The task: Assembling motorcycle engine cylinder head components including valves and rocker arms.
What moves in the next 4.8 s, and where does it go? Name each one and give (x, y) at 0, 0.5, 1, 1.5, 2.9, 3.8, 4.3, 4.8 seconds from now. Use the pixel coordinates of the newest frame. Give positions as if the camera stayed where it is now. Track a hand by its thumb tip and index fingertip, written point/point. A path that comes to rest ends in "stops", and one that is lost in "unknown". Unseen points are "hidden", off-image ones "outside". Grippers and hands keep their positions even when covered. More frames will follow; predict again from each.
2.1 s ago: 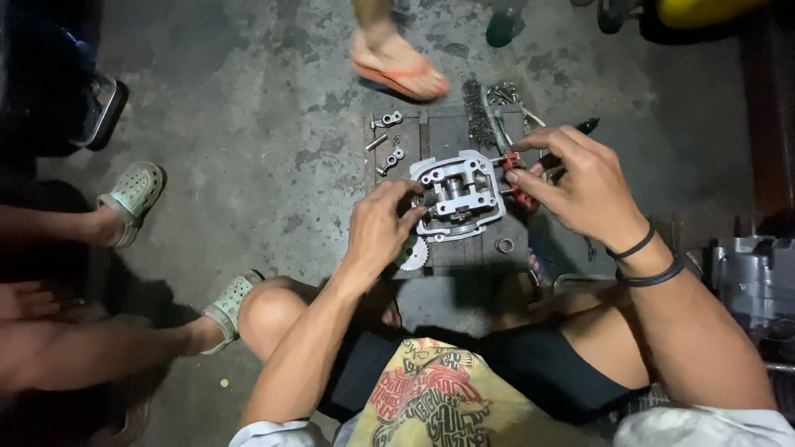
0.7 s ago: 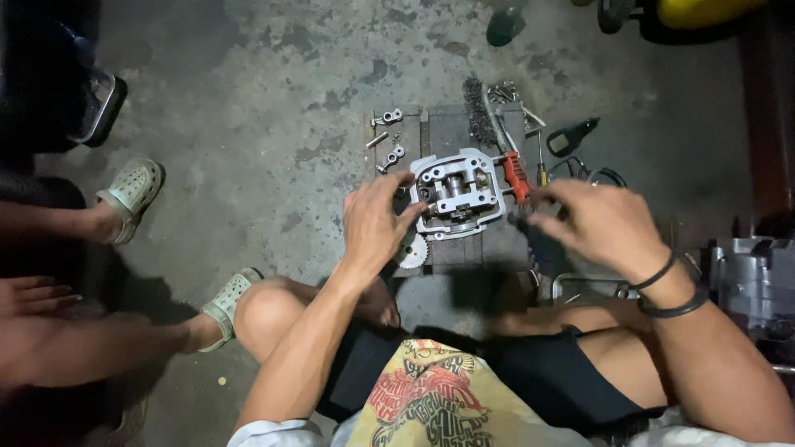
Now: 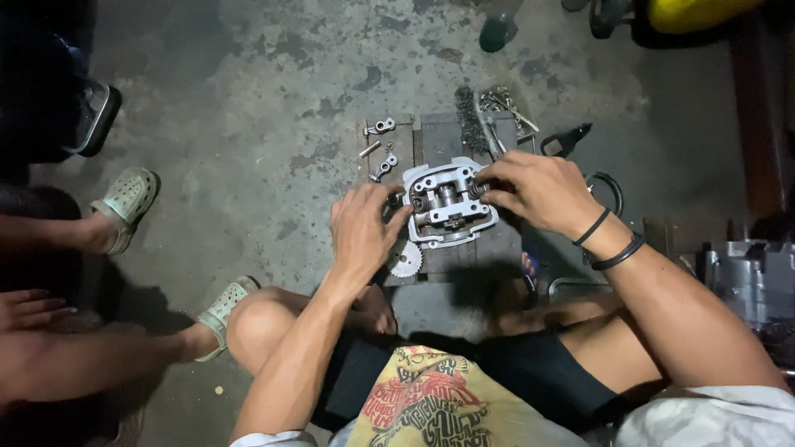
round valve spring retainer: hidden hidden (393, 199) hidden (422, 202) stops
left hand: (408, 213)/(400, 194) (405, 197)/(394, 180) (373, 211)/(376, 202) (384, 209)/(393, 204) (422, 218)/(418, 208) (419, 214)/(420, 199) (420, 219)/(417, 202) (364, 162)/(358, 161)
right hand: (487, 198)/(481, 179) (486, 199)/(481, 181) (497, 185)/(492, 170) (498, 183)/(492, 168) (505, 174)/(503, 158) (502, 176)/(500, 159) stops

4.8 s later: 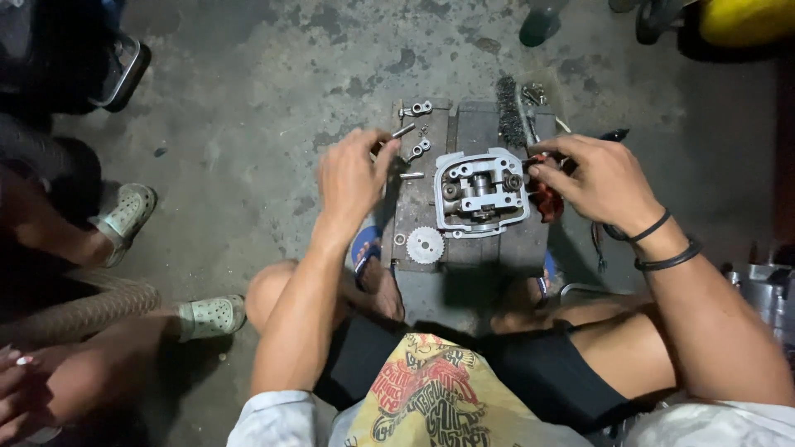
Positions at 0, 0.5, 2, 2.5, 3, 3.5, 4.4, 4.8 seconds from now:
tiny valve keeper: hidden hidden (505, 179) (504, 178) (501, 178) (502, 178) (488, 174) (484, 173)
left hand: (399, 142)/(392, 142) (418, 133)/(415, 129) (493, 181)/(497, 179) (497, 180)/(498, 169) (498, 189)/(490, 170) (497, 186)/(497, 164) (486, 181)/(486, 161) (481, 177)/(478, 161)
right hand: (534, 170)/(536, 151) (537, 159)/(538, 136) (513, 180)/(514, 174) (512, 172)/(513, 164) (516, 167)/(510, 164) (507, 176)/(507, 173) (504, 178)/(497, 175) (501, 186)/(494, 173)

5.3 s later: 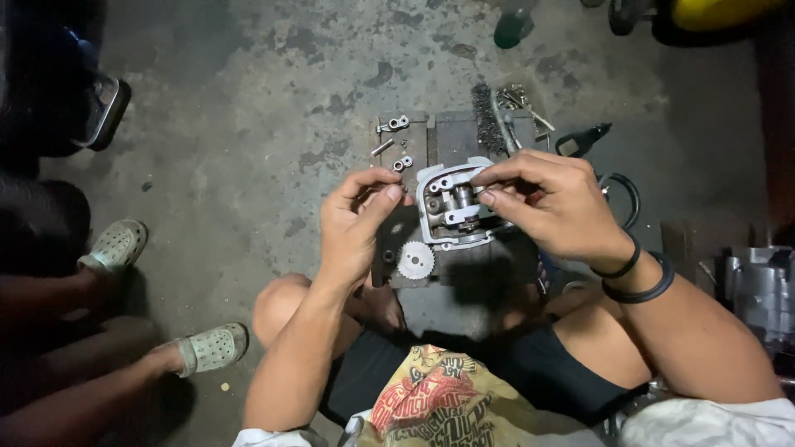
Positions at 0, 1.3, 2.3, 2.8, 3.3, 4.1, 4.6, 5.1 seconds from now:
tiny valve keeper: (402, 185) (431, 206) (432, 199) (431, 200) (432, 198) (430, 194) hidden hidden
left hand: (396, 188)/(392, 177) (429, 210)/(423, 193) (424, 209)/(428, 200) (425, 209)/(428, 201) (429, 206)/(430, 196) (427, 199)/(426, 194) (389, 171)/(391, 168) (388, 154)/(390, 149)
right hand: (482, 191)/(477, 181) (441, 209)/(434, 202) (475, 193)/(466, 187) (473, 190)/(465, 186) (476, 190)/(466, 186) (475, 193)/(468, 187) (484, 192)/(472, 184) (509, 185)/(502, 179)

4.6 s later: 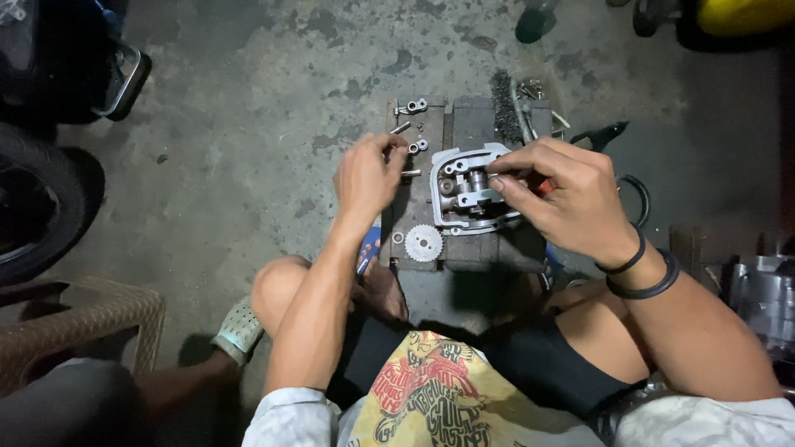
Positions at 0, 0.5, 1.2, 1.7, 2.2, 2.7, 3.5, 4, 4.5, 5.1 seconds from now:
left hand: (404, 154)/(406, 153) (403, 140)/(405, 135) (408, 128)/(416, 133) (412, 134)/(406, 126) (417, 166)/(424, 155) (435, 190)/(441, 184) (443, 193)/(447, 187) (440, 195)/(444, 190) (441, 197)/(444, 185) (442, 196)/(443, 193)
right hand: (500, 175)/(488, 166) (525, 169)/(519, 162) (552, 163)/(549, 153) (554, 164)/(551, 152) (519, 162)/(512, 151) (508, 163)/(500, 149) stops

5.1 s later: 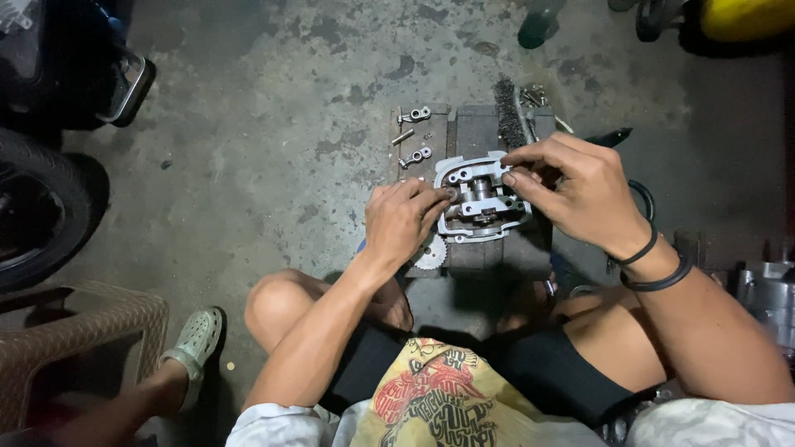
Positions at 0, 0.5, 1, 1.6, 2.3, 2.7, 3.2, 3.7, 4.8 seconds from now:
left hand: (446, 202)/(447, 199) (447, 202)/(448, 199) (449, 207)/(449, 198) (447, 204)/(448, 200) (446, 207)/(445, 197) (446, 208)/(447, 198) (446, 202)/(447, 203) (451, 203)/(448, 205) (452, 195)/(439, 173)
right hand: (516, 174)/(507, 158) (514, 173)/(506, 157) (513, 172)/(506, 156) (516, 170)/(508, 154) (515, 170)/(507, 156) (519, 169)/(511, 153) (511, 171)/(502, 157) (500, 176)/(493, 160) (476, 195)/(484, 158)

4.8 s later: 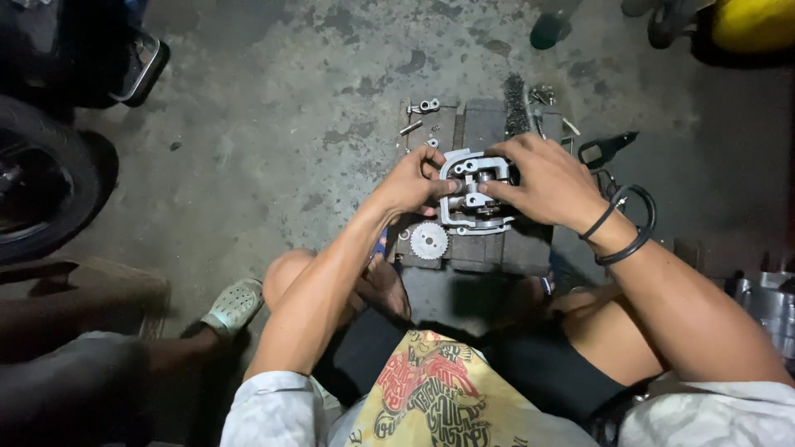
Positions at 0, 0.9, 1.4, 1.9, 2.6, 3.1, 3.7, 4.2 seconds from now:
tiny valve keeper: hidden hidden hidden hidden hidden (511, 144) (400, 114) (384, 147)
left hand: (457, 186)/(445, 164) (453, 188)/(444, 165) (453, 186)/(444, 163) (407, 131)/(409, 127) (425, 128)/(425, 132) (507, 146)/(505, 131) (396, 115)/(391, 108) (379, 151)/(375, 141)
right hand: (481, 187)/(491, 151) (476, 185)/(494, 152) (476, 187)/(493, 147) (534, 162)/(549, 128) (575, 169)/(582, 138) (524, 161)/(521, 141) (479, 170)/(483, 166) (403, 232)/(401, 231)

